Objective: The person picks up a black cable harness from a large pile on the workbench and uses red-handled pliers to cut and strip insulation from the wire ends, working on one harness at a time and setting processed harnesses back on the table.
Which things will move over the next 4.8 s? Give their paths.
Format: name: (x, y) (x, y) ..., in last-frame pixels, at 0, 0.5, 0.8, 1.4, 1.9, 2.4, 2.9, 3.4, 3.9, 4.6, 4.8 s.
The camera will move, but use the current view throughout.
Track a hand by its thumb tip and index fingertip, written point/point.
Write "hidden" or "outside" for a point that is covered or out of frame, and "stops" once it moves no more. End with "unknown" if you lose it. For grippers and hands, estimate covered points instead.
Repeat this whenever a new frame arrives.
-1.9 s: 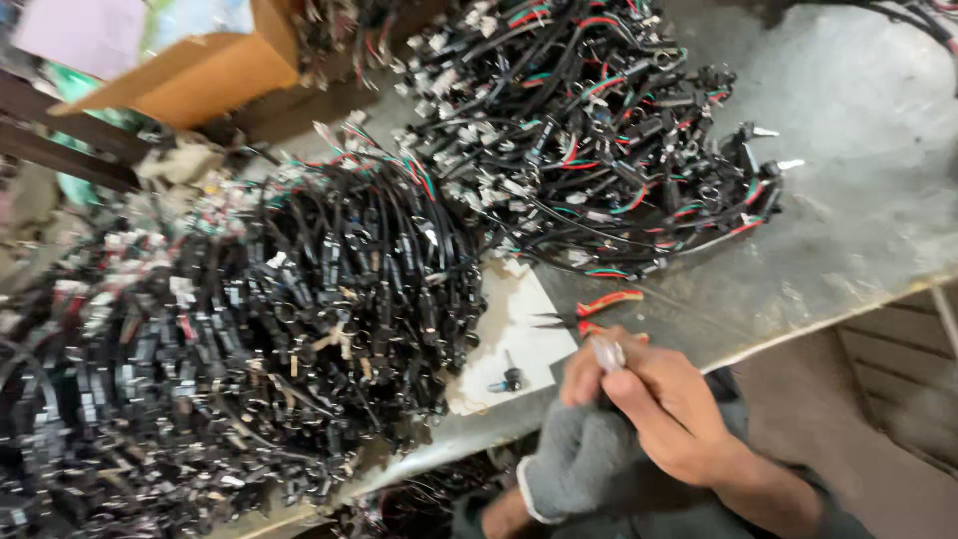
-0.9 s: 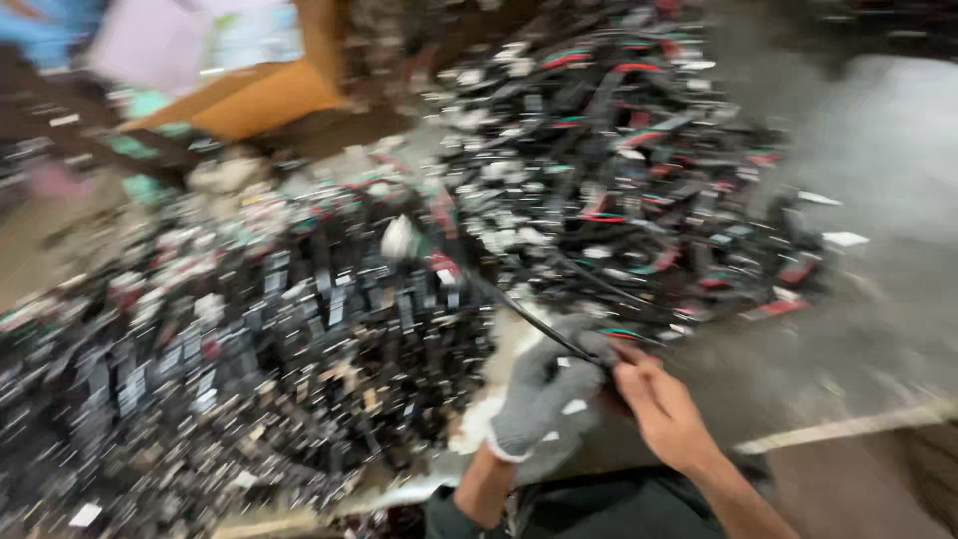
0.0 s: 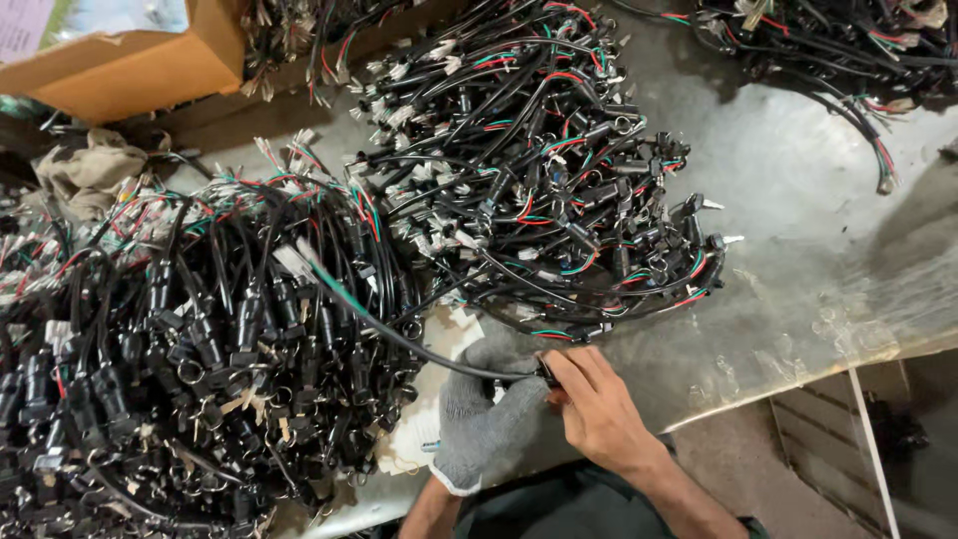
red-handled pliers: (552, 383) hidden hidden hidden hidden (526, 377) (572, 361) (566, 362) (564, 367) (568, 363) (574, 356)
black cable harness: (425, 353) (449, 327) (453, 316) (478, 315) (504, 299) (483, 300) (575, 311) (574, 342) (573, 325) (577, 325) (615, 360)
left hand: (535, 389)/(512, 349) (543, 370)/(524, 328) (532, 379)/(507, 336) (558, 407)/(558, 378) (549, 380)/(557, 352) (488, 375)/(491, 368) (527, 376)/(542, 351) (529, 433)/(518, 357) (547, 420)/(512, 356) (546, 422)/(530, 351) (553, 448)/(560, 381)
right hand: (561, 395)/(545, 357) (564, 388)/(561, 355) (553, 382)/(550, 354) (554, 389)/(533, 374) (541, 371)/(538, 358) (519, 401)/(528, 355) (572, 387)/(562, 362) (555, 382)/(566, 364) (569, 404)/(580, 377) (552, 413)/(571, 390) (539, 399)/(558, 379)

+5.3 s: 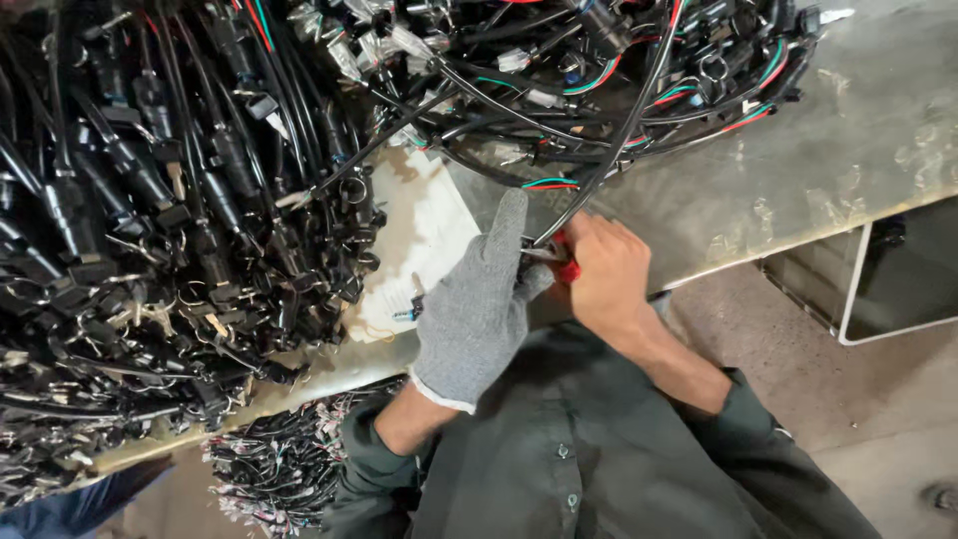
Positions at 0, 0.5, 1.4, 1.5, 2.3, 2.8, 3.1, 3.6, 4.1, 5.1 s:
red-handled pliers: (560, 258) (582, 241) (582, 241) (582, 241) (582, 241) (582, 241) (582, 241) (582, 241) (582, 241) hidden
black cable harness: (611, 157) (116, 178) hidden hidden hidden hidden hidden hidden hidden hidden
black cable harness: hidden hidden (604, 218) (485, 314) (700, 295) (623, 217) (424, 219) (404, 237) (481, 124) (499, 146)
left hand: (533, 281)/(508, 212) (247, 254)/(176, 234) (576, 275)/(572, 240) (590, 275)/(580, 240) (644, 335)/(612, 269) (556, 295)/(587, 317) (522, 245)/(517, 222) (528, 259)/(486, 183) (543, 251)/(519, 197) (561, 226)/(581, 208)
right hand: (551, 258)/(562, 229) (631, 132)/(641, 108) (614, 279)/(583, 299) (542, 344)/(534, 346) (957, 281)/(803, 337) (854, 18)/(781, 44) (540, 254)/(534, 210) (563, 247)/(539, 210) (552, 224)/(538, 220) (575, 218)/(564, 200)

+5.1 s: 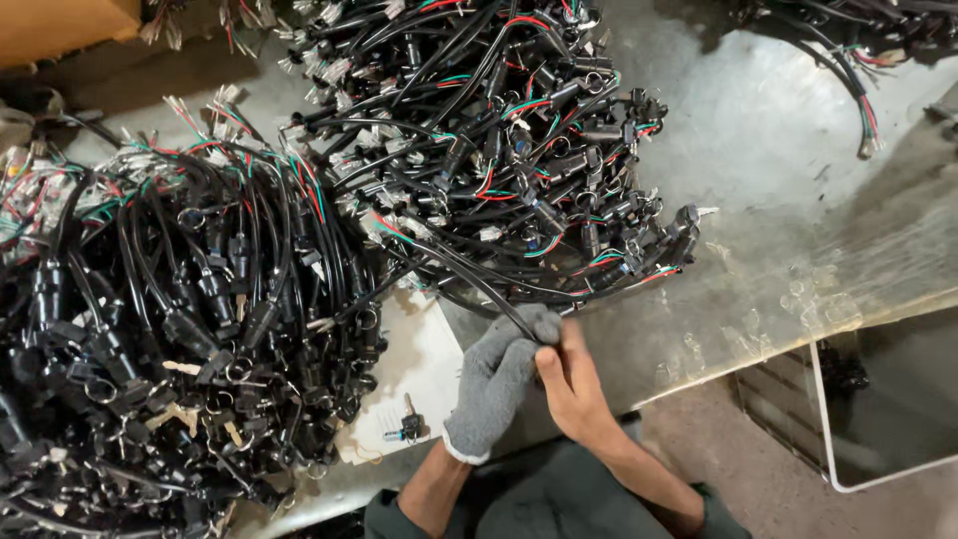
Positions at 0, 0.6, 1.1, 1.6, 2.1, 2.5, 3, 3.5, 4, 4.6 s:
red-handled pliers: hidden (494, 342) (511, 350) (492, 361) (526, 373) (569, 392) (561, 383) (567, 392) (559, 401) (570, 392)
black cable harness: (482, 290) (475, 258) (456, 283) (544, 307) (537, 309) (547, 294) (556, 300) (530, 291) (514, 287) (516, 279)
left hand: (530, 352)/(546, 339) (466, 339)/(470, 327) (454, 357)/(477, 336) (480, 396)/(472, 353) (506, 410)/(510, 355) (518, 366)/(506, 339) (510, 362)/(511, 349) (507, 358)/(501, 338) (505, 359)/(494, 332) (508, 354)/(490, 331)
right hand: (546, 349)/(538, 335) (503, 374)/(509, 332) (534, 372)/(553, 347) (525, 363)/(524, 335) (539, 366)/(537, 348) (554, 342)/(568, 337) (569, 323)/(581, 319) (566, 325)/(578, 318) (564, 319)/(575, 319) (561, 324)/(570, 322)

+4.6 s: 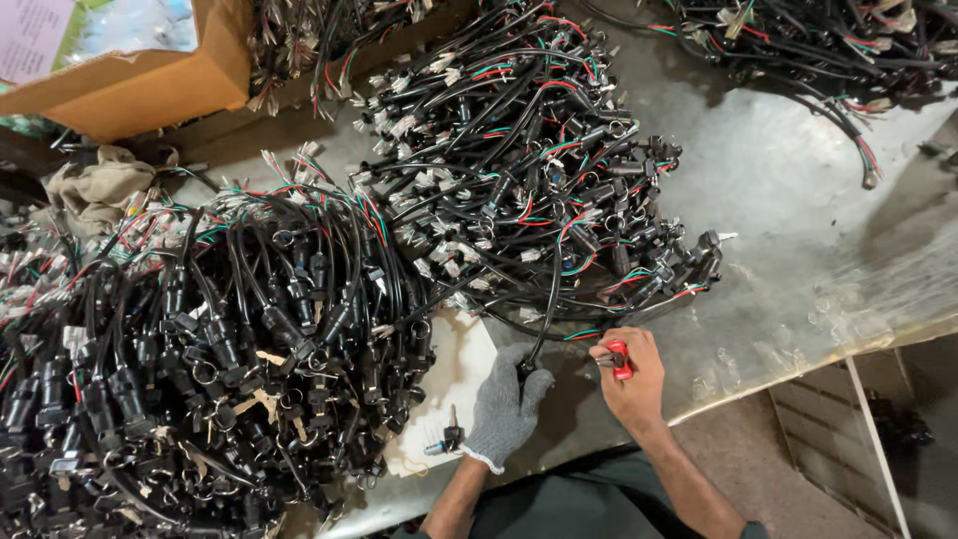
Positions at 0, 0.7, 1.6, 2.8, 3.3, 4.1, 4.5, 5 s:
red-handled pliers: (615, 359) (612, 363) (607, 382) (601, 363) (605, 366) (616, 369) stops
black cable harness: (552, 302) (543, 305) (537, 320) (550, 301) (553, 301) stops
right hand: (596, 346)/(605, 342) (593, 353)/(601, 348) (580, 371)/(593, 359) (580, 356)/(592, 342) (583, 358)/(593, 344) (591, 358)/(600, 349) stops

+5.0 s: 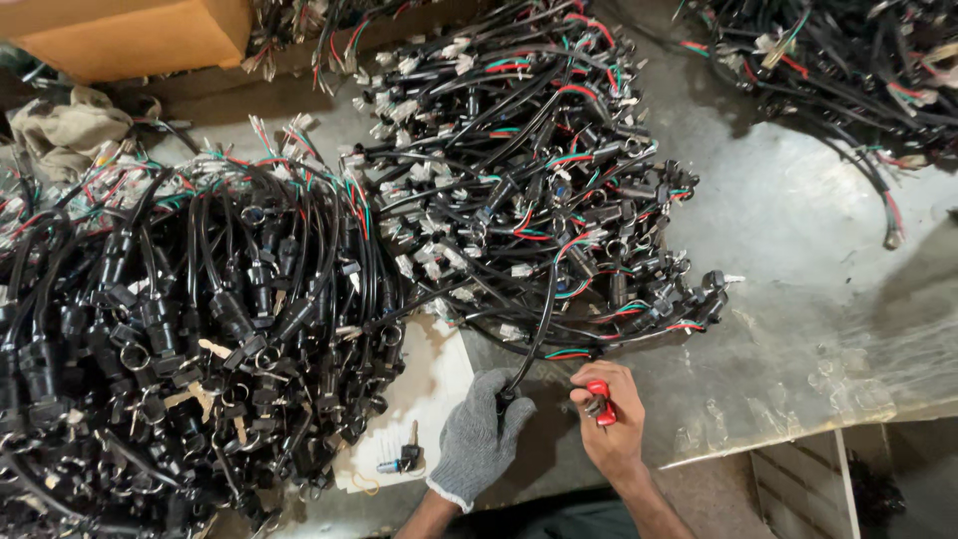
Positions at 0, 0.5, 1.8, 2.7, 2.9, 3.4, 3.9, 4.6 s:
red-handled pliers: (597, 403) (601, 403) (590, 407) (600, 405) (596, 405) (631, 433) (634, 425) (638, 409)
right hand: (568, 390)/(581, 380) (572, 388)/(583, 380) (564, 392)/(572, 385) (569, 391)/(577, 384) (569, 393)/(577, 384) (603, 409)/(603, 404) outside (613, 408)/(598, 410)

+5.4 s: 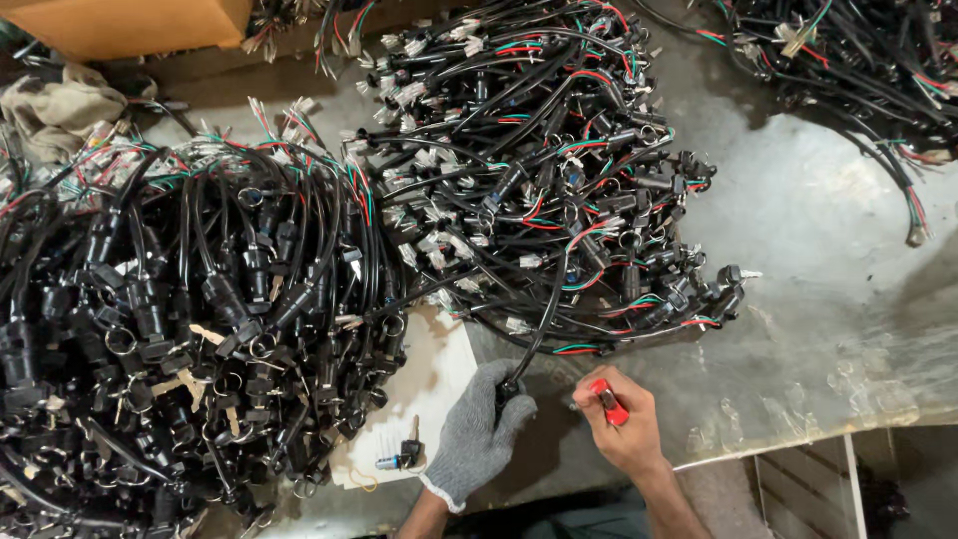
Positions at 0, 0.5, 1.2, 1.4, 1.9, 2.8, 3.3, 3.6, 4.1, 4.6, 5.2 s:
red-handled pliers: (608, 403) (569, 385) (584, 396) (590, 403) (575, 397) (572, 366) (607, 374) stops
black cable harness: (548, 319) (570, 296) (612, 313) (618, 314) (614, 330) (413, 296) (315, 247) stops
black cable harness: hidden hidden hidden hidden hidden hidden (597, 156) (589, 141) (577, 348) (531, 347) (562, 359)
left hand: (528, 402)/(513, 368) (556, 420)/(529, 348) (548, 432)/(536, 369) (529, 435)/(539, 376) (551, 446)/(550, 365) (415, 394)/(370, 328) (433, 392)/(392, 341) (509, 446)/(490, 393) (604, 457)/(595, 407) (545, 472)/(550, 468) (551, 486)/(563, 482)
right hand: (579, 393)/(584, 397) (584, 396)/(580, 370) (589, 411)/(602, 395) (583, 407)/(608, 406) (554, 417)/(573, 399) (537, 413)/(568, 354) (624, 195)/(619, 173) (647, 140)/(647, 136) (597, 372)/(584, 343) (560, 360)/(531, 368) (574, 381)/(545, 401)

